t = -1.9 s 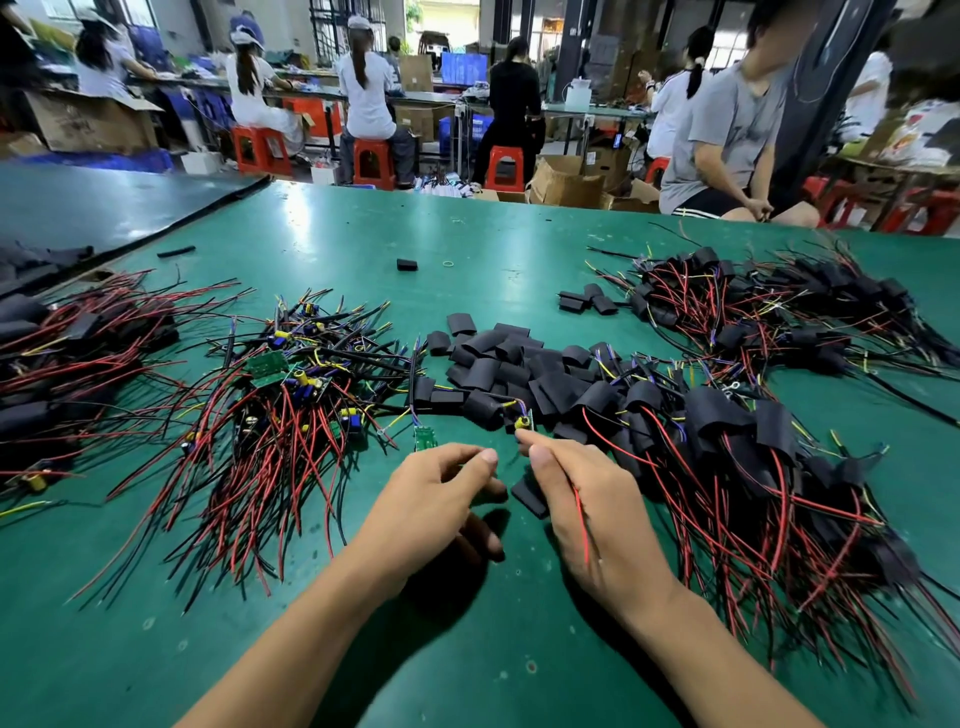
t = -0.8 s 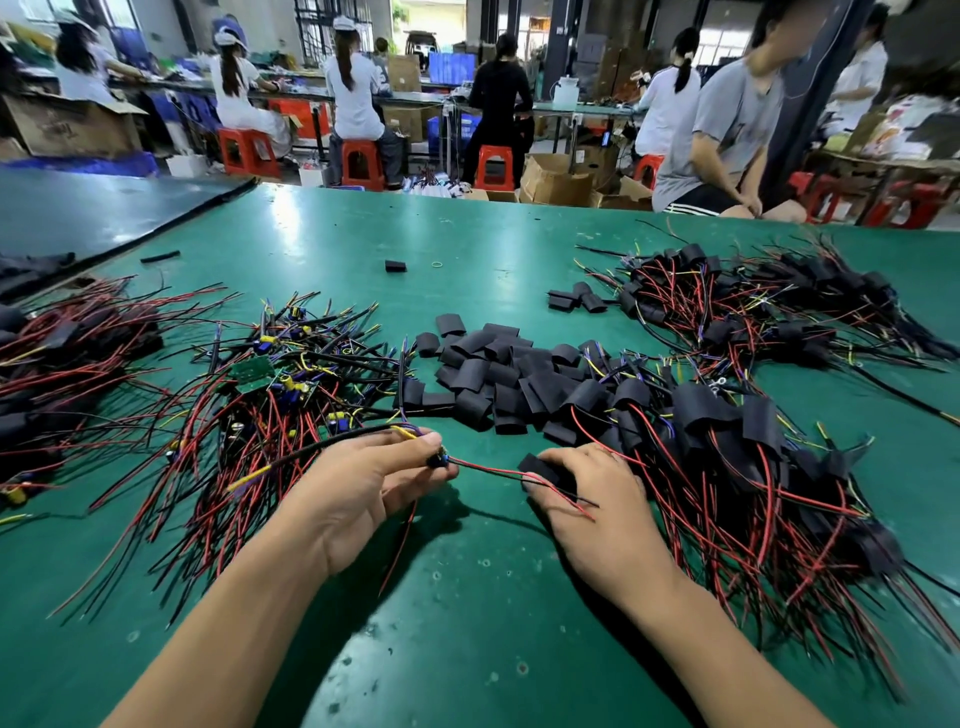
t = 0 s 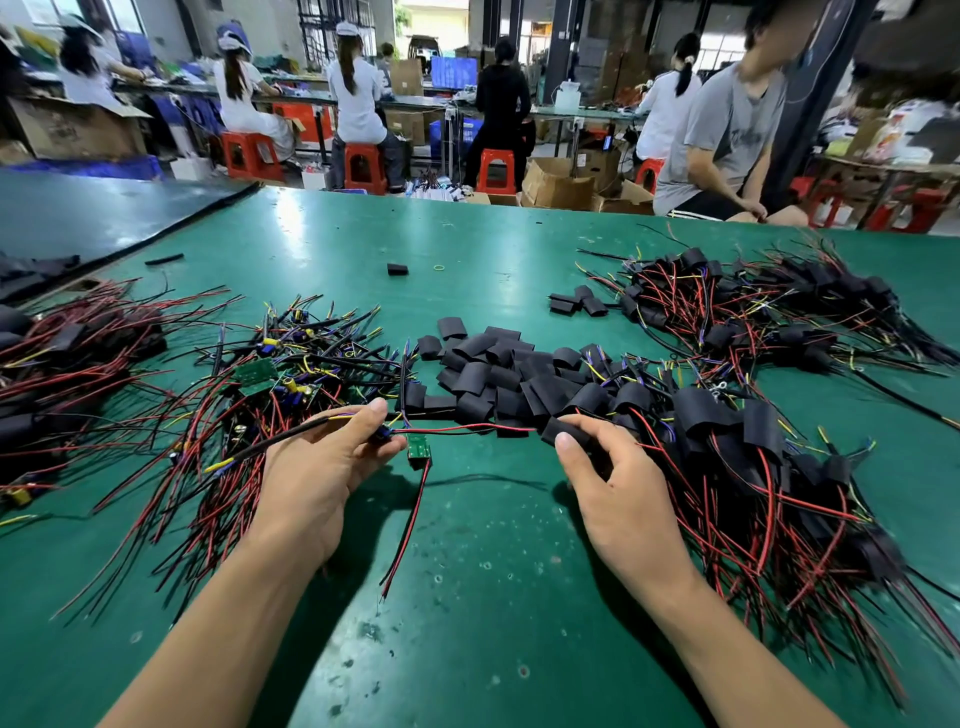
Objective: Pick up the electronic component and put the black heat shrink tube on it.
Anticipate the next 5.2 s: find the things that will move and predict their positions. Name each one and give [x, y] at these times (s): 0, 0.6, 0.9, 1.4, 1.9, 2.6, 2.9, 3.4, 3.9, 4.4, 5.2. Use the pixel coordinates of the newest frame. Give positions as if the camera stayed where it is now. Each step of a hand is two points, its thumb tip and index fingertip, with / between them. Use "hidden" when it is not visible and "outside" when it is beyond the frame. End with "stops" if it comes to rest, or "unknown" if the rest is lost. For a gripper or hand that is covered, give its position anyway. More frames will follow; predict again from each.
small circuit board with wires: [381, 435] [394, 432] [397, 431] [477, 441] [499, 442] [493, 438] [496, 440] [500, 449] [502, 447] [498, 454] [499, 462]
black heat shrink tube: [564, 434] [551, 423] [546, 428] [555, 427] [530, 439] [520, 438] [521, 438] [521, 446] [525, 446] [519, 452] [505, 460]
left hand: [384, 406]/[373, 413] [396, 406]/[390, 414] [398, 406]/[393, 411] [470, 457]/[483, 446] [486, 461]/[498, 429] [490, 455]/[485, 446] [492, 453]/[490, 451] [490, 459]/[499, 459] [491, 465]/[500, 451] [489, 468]/[496, 457] [485, 479]/[497, 461]
right hand: [562, 439]/[556, 422] [556, 427]/[541, 418] [547, 433]/[541, 422] [574, 425]/[544, 410] [543, 429]/[503, 434] [536, 439]/[512, 434] [531, 444]/[524, 429] [527, 450]/[518, 433] [514, 450]/[513, 436] [511, 460]/[510, 433] [523, 453]/[507, 437]

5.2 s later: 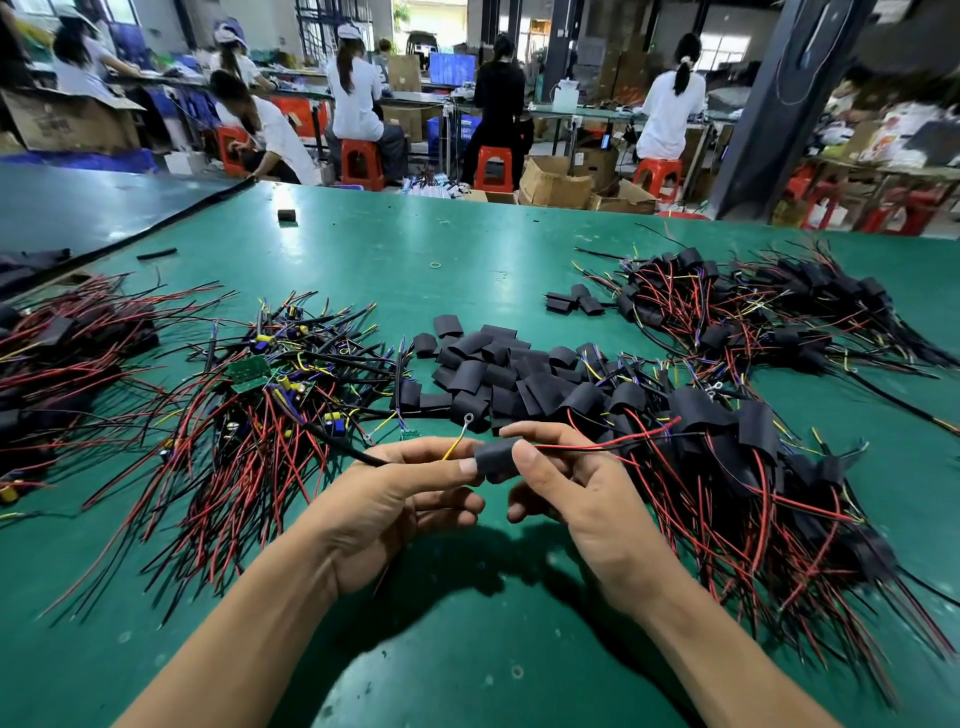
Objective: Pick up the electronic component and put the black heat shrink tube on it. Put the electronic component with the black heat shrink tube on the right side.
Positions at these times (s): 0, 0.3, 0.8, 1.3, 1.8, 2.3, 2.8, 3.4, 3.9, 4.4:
black heat shrink tube: [498, 459] [497, 465] [482, 475] hidden hidden hidden hidden hidden hidden hidden
small circuit board with wires: hidden hidden hidden hidden [411, 444] [424, 474] [439, 404] [392, 409] [382, 404] [384, 401]
black heat shrink tube: hidden hidden [554, 435] [554, 435] [554, 435] [537, 454] [533, 476] [550, 444] [556, 433] [541, 436]
left hand: [478, 478]/[491, 460] [479, 482]/[481, 468] [466, 483]/[473, 468] [431, 445]/[423, 453] [428, 456]/[400, 433] [463, 468]/[423, 459] [436, 417]/[429, 386] [389, 418]/[393, 392] [380, 415]/[383, 393] [382, 409]/[384, 387]
right hand: [516, 452]/[501, 436] [517, 441]/[495, 448] [494, 456]/[473, 494] [682, 390]/[628, 402] [518, 465]/[510, 454] [525, 479]/[530, 448] [524, 482]/[532, 463] [542, 450]/[545, 438] [545, 441]/[545, 425] [531, 446]/[528, 426]

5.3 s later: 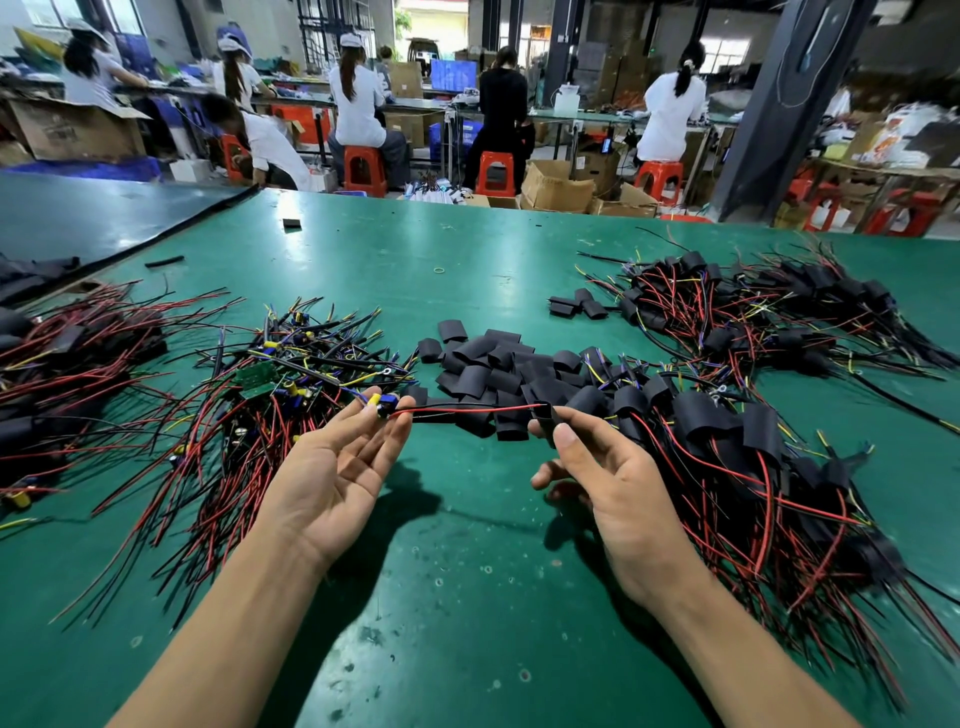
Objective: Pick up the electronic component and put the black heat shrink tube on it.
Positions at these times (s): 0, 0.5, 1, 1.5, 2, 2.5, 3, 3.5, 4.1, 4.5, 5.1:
small circuit board with wires: [384, 402] [386, 405] [481, 434] [501, 444] [497, 436] [501, 438] [499, 442] [503, 444] [510, 445] [504, 449] [501, 454]
black heat shrink tube: [546, 419] [562, 424] [577, 409] [577, 421] [535, 432] [533, 436] [524, 440] [527, 443] [531, 444] [526, 444] [516, 455]
left hand: [381, 412]/[387, 394] [384, 411]/[387, 392] [486, 449]/[481, 432] [504, 461]/[492, 446] [495, 450]/[491, 436] [497, 444]/[503, 438] [497, 445]/[505, 442] [504, 455]/[505, 451] [501, 460]/[511, 444] [520, 469]/[503, 449] [513, 470]/[501, 448]
right hand: [557, 435]/[541, 416] [553, 439]/[550, 409] [588, 419]/[595, 415] [580, 419]/[558, 423] [549, 437]/[532, 417] [542, 438]/[534, 438] [538, 435]/[524, 440] [541, 433]/[523, 439] [535, 433]/[519, 436] [528, 442]/[507, 438] [520, 439]/[488, 447]

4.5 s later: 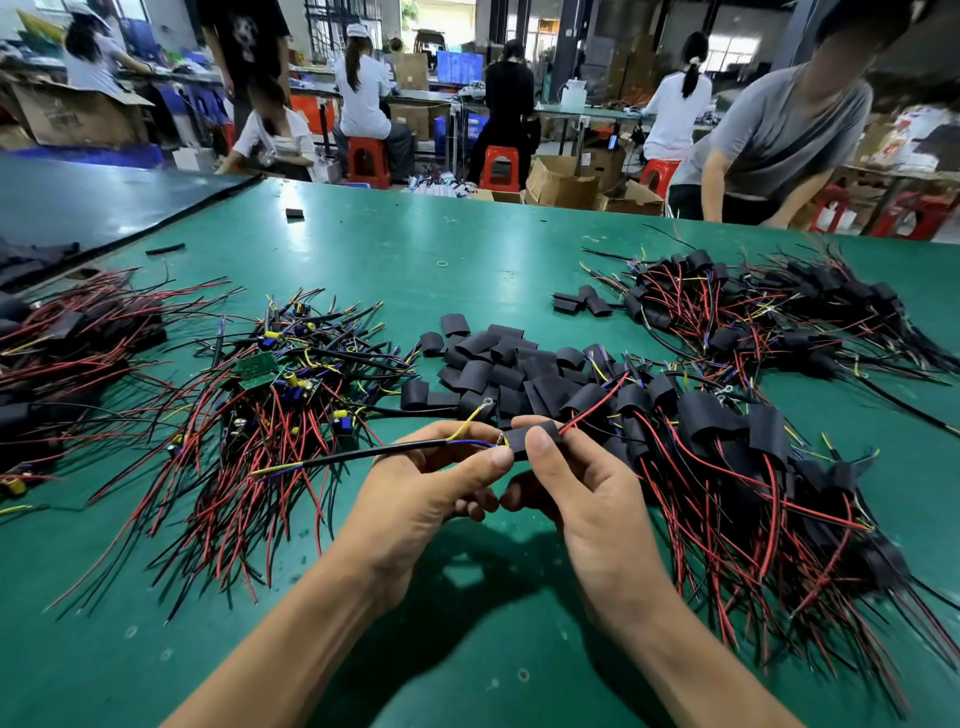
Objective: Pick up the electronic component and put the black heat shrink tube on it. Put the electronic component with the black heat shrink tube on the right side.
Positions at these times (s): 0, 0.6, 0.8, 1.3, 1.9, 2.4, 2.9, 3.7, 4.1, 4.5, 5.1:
black heat shrink tube: [530, 440] [518, 450] [516, 452] [513, 461] hidden hidden hidden hidden hidden hidden hidden
small circuit board with wires: hidden hidden hidden hidden [340, 421] [340, 421] [340, 421] [378, 414] [454, 432] [466, 483] [439, 496]
left hand: [522, 464]/[506, 444] [516, 465]/[503, 443] [495, 456]/[504, 443] [493, 465]/[490, 457] [487, 449]/[486, 460] [442, 448]/[440, 446] [423, 437]/[427, 446] [427, 442]/[422, 462] [446, 434]/[448, 426] [478, 482]/[471, 432] [391, 395]/[400, 419]
right hand: [532, 438]/[510, 433] [523, 435]/[490, 442] [519, 446]/[489, 453] [515, 450]/[479, 462] [700, 376]/[676, 383] [579, 423]/[561, 437] [465, 465]/[461, 449] [436, 400]/[448, 396] [514, 422]/[523, 429] [546, 492]/[541, 486] [572, 486]/[564, 431]

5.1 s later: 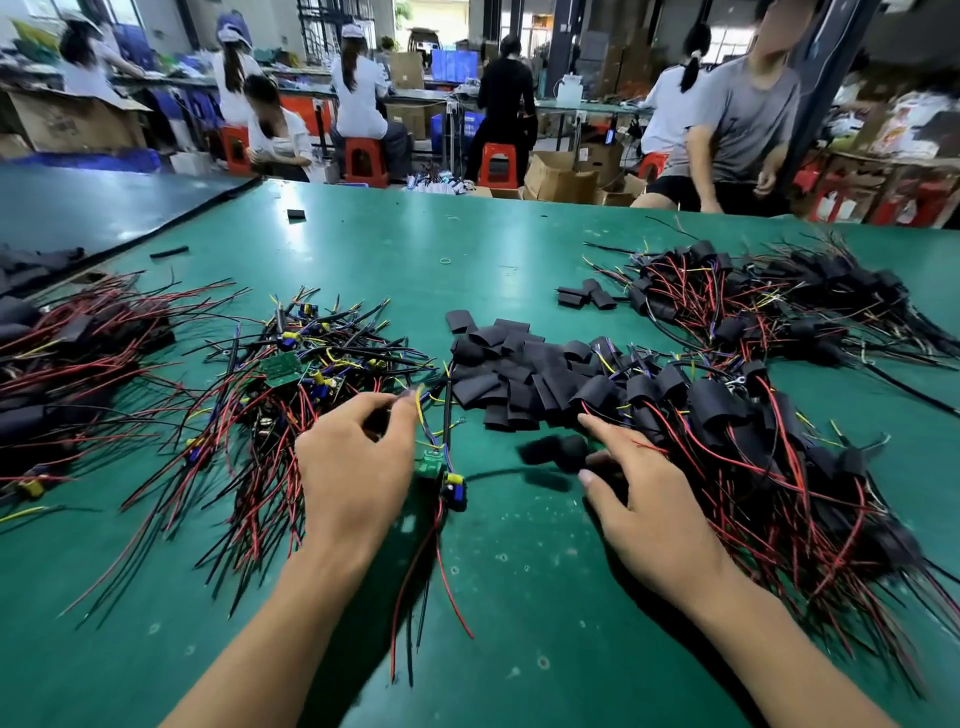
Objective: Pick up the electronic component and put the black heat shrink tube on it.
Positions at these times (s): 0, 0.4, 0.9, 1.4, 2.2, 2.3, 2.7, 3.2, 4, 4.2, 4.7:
small circuit board with wires: [429, 465] [436, 429] [447, 426] [408, 400] [409, 402] [408, 402] [410, 403] [406, 402] [470, 419] [498, 418] [537, 434]
black heat shrink tube: [571, 452] [553, 451] [563, 484] [583, 443] [589, 428] [581, 434] [571, 443] [561, 457] [605, 417] [599, 420] [580, 439]
small circuit board with wires: [453, 489] [433, 542] [433, 580] stops
black heat shrink tube: [540, 450] [482, 460] stops
black heat shrink tube: hidden hidden hidden [626, 464] [619, 525] stops
left hand: [404, 390]/[413, 415] [436, 383]/[455, 404] [443, 397]/[465, 411] [399, 391]/[413, 382] [402, 392]/[417, 379] [402, 392]/[417, 379] [403, 393]/[417, 381] [397, 392]/[410, 382] [464, 423]/[472, 403] [491, 431]/[494, 410] [533, 448]/[532, 432]
right hand: [585, 478]/[575, 423] [551, 490]/[545, 439] [541, 505]/[560, 496] [580, 454]/[612, 445] [591, 448]/[625, 436] [585, 455]/[621, 441] [574, 466]/[615, 449] [563, 479]/[608, 457] [614, 427]/[608, 398] [605, 433]/[600, 407] [559, 453]/[575, 427]

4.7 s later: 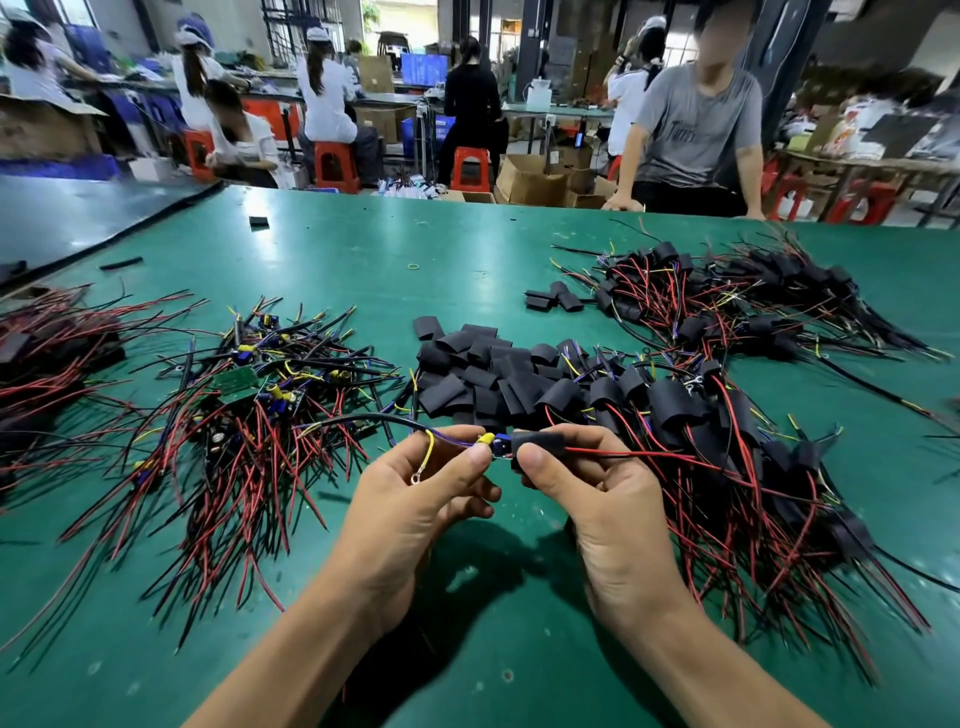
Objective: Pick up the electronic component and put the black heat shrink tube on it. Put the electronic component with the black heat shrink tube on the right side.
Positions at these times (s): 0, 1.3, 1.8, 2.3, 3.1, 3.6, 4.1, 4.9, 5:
small circuit board with wires: [495, 444] [502, 465] [495, 456] [500, 468] hidden hidden hidden hidden hidden
black heat shrink tube: [537, 447] [517, 463] [518, 456] [506, 465] hidden hidden hidden hidden hidden
small circuit board with wires: [383, 603] [383, 603] [383, 603] [383, 603] [383, 603] [383, 603] [399, 531] [469, 539] [475, 546]
small circuit board with wires: [416, 501] [416, 501] [416, 501] [416, 501] [416, 501] [422, 475] [419, 406] [476, 465] [476, 465]
black heat shrink tube: [574, 535] [574, 535] [574, 535] [574, 535] [574, 535] hidden hidden [549, 502] [533, 525]
left hand: [489, 459]/[491, 442] [515, 488]/[501, 465] [486, 467]/[498, 442] [488, 477]/[493, 463] [428, 473]/[375, 491] [434, 473]/[412, 486] [417, 417]/[421, 424] [481, 470]/[436, 498] [508, 505]/[447, 517]
right hand: [515, 463]/[533, 435] [532, 444]/[500, 415] [528, 449]/[502, 416] [514, 460]/[483, 428] [641, 394]/[572, 409] [528, 475]/[524, 474] [554, 516]/[544, 458] [500, 521]/[514, 472] [507, 538]/[518, 482]

